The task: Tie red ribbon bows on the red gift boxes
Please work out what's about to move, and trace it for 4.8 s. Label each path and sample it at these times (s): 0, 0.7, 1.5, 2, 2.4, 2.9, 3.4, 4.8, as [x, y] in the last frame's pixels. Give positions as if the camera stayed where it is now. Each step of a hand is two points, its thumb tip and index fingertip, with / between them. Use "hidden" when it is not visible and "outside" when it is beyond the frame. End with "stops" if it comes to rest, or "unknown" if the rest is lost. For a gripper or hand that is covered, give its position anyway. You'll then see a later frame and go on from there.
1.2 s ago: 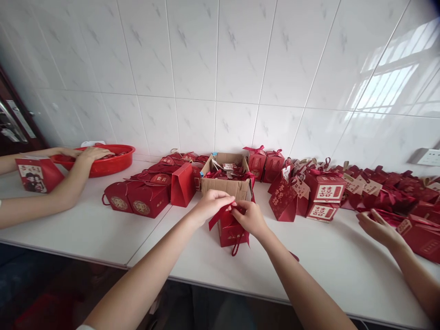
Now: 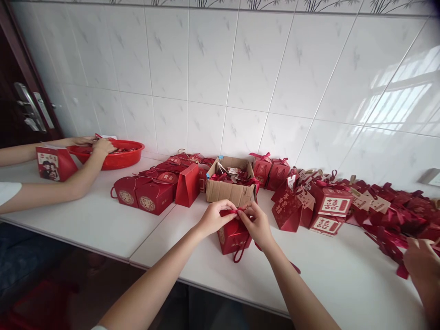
red gift box with gold round emblem: [234, 237] [233, 238] [235, 240] [231, 246] [232, 245] [236, 242] [239, 242] [242, 242]
red satin ribbon: [237, 213] [239, 214] [238, 216] [241, 223] [240, 222] [239, 220] [242, 225] [244, 221]
left hand: [236, 214]/[237, 212] [234, 213]/[236, 216] [232, 220]/[235, 219] [236, 222]/[239, 222] [236, 221]/[241, 219] [237, 220]/[238, 214] [235, 217]/[237, 220] [246, 216]/[232, 220]
right hand: [240, 211]/[242, 213] [244, 214]/[238, 215] [238, 214]/[235, 221] [245, 223]/[242, 221] [250, 213]/[246, 214] [244, 219]/[239, 215] [253, 224]/[236, 233] [247, 215]/[244, 206]

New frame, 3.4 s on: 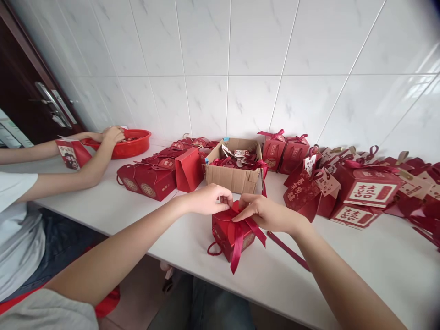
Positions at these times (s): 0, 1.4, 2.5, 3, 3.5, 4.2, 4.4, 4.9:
red gift box with gold round emblem: [232, 236] [235, 236] [237, 233] [239, 237] [241, 239] [237, 238] [238, 237] [232, 236]
red satin ribbon: [237, 216] [239, 212] [239, 209] [242, 208] [244, 213] [240, 214] [241, 213] [237, 212]
left hand: [229, 207]/[231, 210] [242, 206]/[226, 210] [242, 205]/[222, 208] [242, 210]/[221, 211] [243, 217]/[225, 216] [241, 212]/[228, 215] stops
right hand: [250, 215]/[229, 225] [244, 205]/[240, 194] [244, 197]/[245, 189] [246, 193]/[255, 188] [254, 217]/[245, 197] [258, 235]/[263, 219] [262, 220]/[266, 213] [240, 242]/[232, 254]

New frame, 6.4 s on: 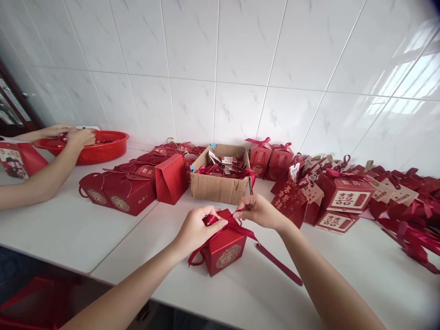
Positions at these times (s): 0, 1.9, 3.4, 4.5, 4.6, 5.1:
stacked red double-happiness gift boxes: [259, 159] [262, 166] [390, 260] [357, 222] stops
left hand: [226, 221]/[218, 227] [212, 198]/[211, 201] [214, 208]/[216, 200] stops
right hand: [233, 218]/[239, 218] [254, 176]/[266, 170] [349, 279]/[437, 281] [264, 191]/[260, 185] [262, 182]/[257, 178] unknown

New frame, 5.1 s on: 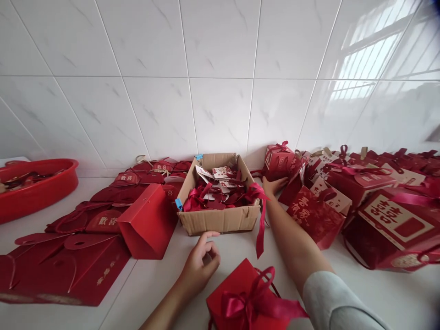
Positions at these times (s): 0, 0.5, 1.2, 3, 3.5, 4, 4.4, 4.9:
stacked red double-happiness gift boxes: hidden hidden [280, 196] outside outside stops
small red tapered favor box with gold print: [315, 217] [315, 217] [315, 217] [315, 217] [302, 198] [292, 184] [284, 188] [269, 172]
left hand: [222, 256]/[220, 238] [220, 258]/[220, 238] [219, 268]/[221, 244] [227, 269]/[226, 246] [227, 269]/[228, 252] [226, 267]/[227, 250] [226, 265]/[229, 251] [228, 269]/[232, 258]

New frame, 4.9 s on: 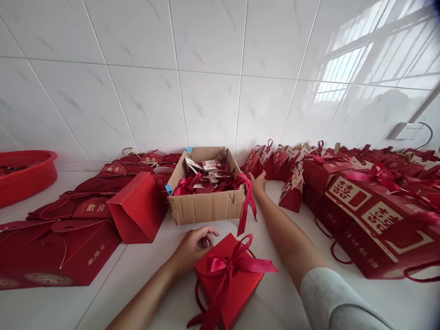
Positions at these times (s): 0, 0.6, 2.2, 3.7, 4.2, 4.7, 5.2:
stacked red double-happiness gift boxes: [395, 234] [395, 234] [395, 234] hidden [354, 240] [266, 176] [249, 168]
small red tapered favor box with tag: [292, 192] [292, 192] [241, 166] [241, 162] [241, 162] hidden hidden
right hand: [251, 175]/[255, 174] [269, 194]/[272, 182] [236, 174]/[237, 171] unknown

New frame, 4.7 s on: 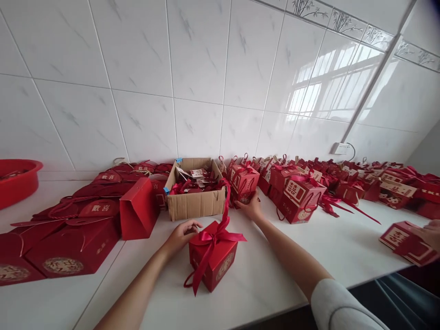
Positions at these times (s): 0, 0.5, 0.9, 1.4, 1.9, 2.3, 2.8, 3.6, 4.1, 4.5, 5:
stacked red double-happiness gift boxes: [301, 198] [301, 198] [301, 198] [303, 200] [269, 196] [255, 180] [248, 175] stops
stacked red double-happiness gift boxes: [243, 182] [230, 176] stops
left hand: [201, 233]/[202, 229] [200, 232]/[201, 228] [201, 232]/[202, 227] [200, 232]/[202, 227] [202, 233]/[202, 229] [202, 234]/[202, 229] [200, 233]/[202, 228] [202, 232]/[203, 227] [202, 232]/[203, 223] [203, 231]/[202, 219] [203, 231]/[201, 218]
right hand: [237, 202]/[254, 189] [227, 193]/[237, 183] [267, 203]/[278, 192] [293, 211]/[308, 205] [264, 210]/[279, 200] [248, 191]/[266, 184] [240, 184]/[256, 182] [276, 178]/[292, 172] [284, 187]/[305, 183] [281, 190]/[303, 183] [274, 193]/[293, 184]

